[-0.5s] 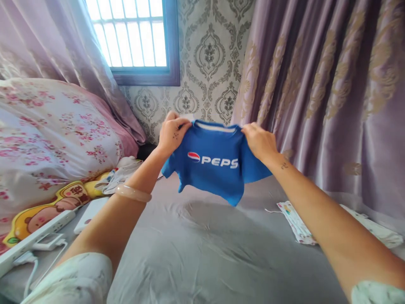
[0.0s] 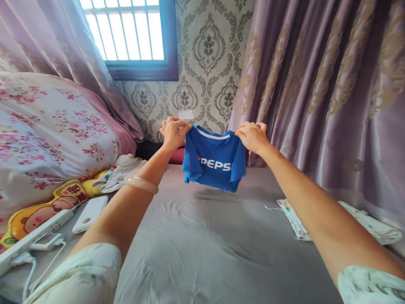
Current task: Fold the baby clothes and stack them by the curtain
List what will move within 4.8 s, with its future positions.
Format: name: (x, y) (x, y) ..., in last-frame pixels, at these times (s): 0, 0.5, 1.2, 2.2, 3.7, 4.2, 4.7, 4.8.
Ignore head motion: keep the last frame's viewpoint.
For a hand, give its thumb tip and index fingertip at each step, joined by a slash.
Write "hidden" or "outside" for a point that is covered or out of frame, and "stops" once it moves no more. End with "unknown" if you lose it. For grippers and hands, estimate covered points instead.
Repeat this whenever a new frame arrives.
blue Pepsi T-shirt: (213, 163) (207, 169) (215, 168) (211, 224) (210, 221) (210, 222) (209, 219) (209, 218)
right hand: (239, 126)/(237, 131) (240, 129)/(239, 134) (239, 126)/(237, 126) (265, 117)/(255, 122) (223, 177)/(222, 179) (220, 178)/(222, 179) (233, 176)/(233, 184) (234, 181)/(235, 185)

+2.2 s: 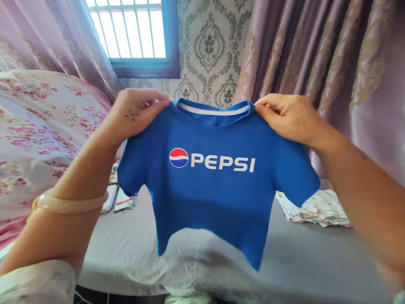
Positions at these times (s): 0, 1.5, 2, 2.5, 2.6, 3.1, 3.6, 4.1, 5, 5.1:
blue Pepsi T-shirt: (214, 177) (210, 201) (211, 202) (210, 198) stops
left hand: (166, 104)/(169, 106) (197, 167)/(196, 169) (201, 168)/(199, 169) (194, 167)/(191, 172) (192, 168)/(190, 172) (186, 169)/(181, 171) (180, 175)/(180, 170) stops
right hand: (257, 108)/(249, 114) (222, 169)/(222, 172) (220, 170)/(221, 171) (232, 168)/(232, 175) (233, 172)/(234, 176) (231, 176)/(234, 176) (232, 175)/(233, 173) (239, 176)/(241, 177) (243, 176)/(243, 177) (244, 176)/(245, 177)

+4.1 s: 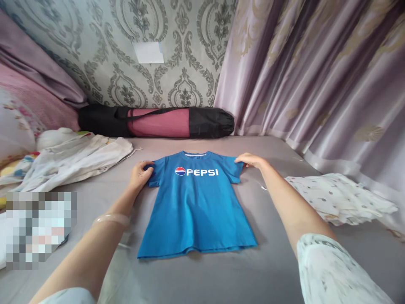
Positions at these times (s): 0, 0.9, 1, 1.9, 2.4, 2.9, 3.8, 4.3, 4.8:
left hand: (151, 168)/(154, 164) (150, 168)/(154, 163) (150, 168)/(153, 163) (150, 169)/(151, 161) (153, 168)/(151, 160) (150, 167)/(150, 160) (171, 171)/(166, 163) (155, 219)/(147, 226) (154, 234)/(142, 238)
right hand: (234, 161)/(238, 163) (240, 160)/(239, 160) (241, 161)/(241, 161) (203, 157)/(207, 151) (223, 164)/(226, 158) (221, 165)/(226, 158) (221, 161)/(219, 155) (241, 217)/(253, 228) (240, 229)/(258, 236)

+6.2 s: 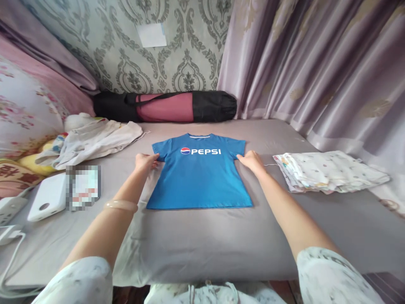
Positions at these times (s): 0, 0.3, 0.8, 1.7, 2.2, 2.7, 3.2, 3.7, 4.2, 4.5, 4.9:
right hand: (238, 156)/(243, 160) (240, 156)/(243, 157) (241, 154)/(245, 156) (216, 165)/(222, 156) (219, 165)/(221, 156) (215, 195)/(210, 180) (216, 226)/(208, 204) (221, 180)/(225, 167) (214, 160)/(220, 151) (214, 160)/(221, 151) (212, 153)/(219, 147)

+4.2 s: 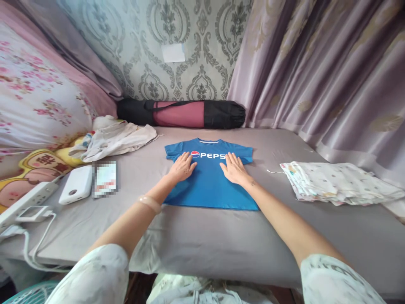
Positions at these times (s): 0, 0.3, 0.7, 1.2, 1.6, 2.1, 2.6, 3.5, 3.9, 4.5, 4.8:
left hand: (195, 164)/(192, 157) (196, 165)/(189, 157) (195, 152)/(190, 152) (195, 146)/(190, 141) (204, 146)/(200, 141) (206, 148)/(199, 142) (206, 148)/(199, 142) (253, 162)/(248, 157) (253, 156)/(252, 153) (235, 139)/(235, 140) (221, 142)/(220, 141)
right hand: (222, 164)/(227, 156) (222, 164)/(228, 157) (220, 157)/(226, 152) (220, 146)/(225, 143) (214, 145)/(219, 140) (215, 145)/(218, 140) (228, 187)/(227, 174) (245, 188)/(249, 193) (245, 194)/(248, 198) (245, 191)/(246, 195) (238, 196)/(234, 196)

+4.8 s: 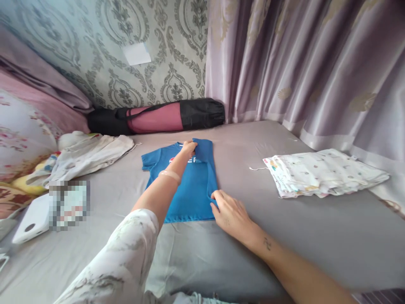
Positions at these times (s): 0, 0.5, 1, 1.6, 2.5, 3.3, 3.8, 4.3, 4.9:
left hand: (201, 143)/(200, 143) (199, 151)/(201, 143) unknown
right hand: (215, 204)/(212, 203) (207, 203)/(207, 209) (200, 178)/(206, 166) (204, 157)/(204, 157) (197, 149)/(201, 142) (204, 148)/(207, 142) (206, 149)/(209, 144) (209, 149)/(208, 144) (213, 150)/(209, 144)

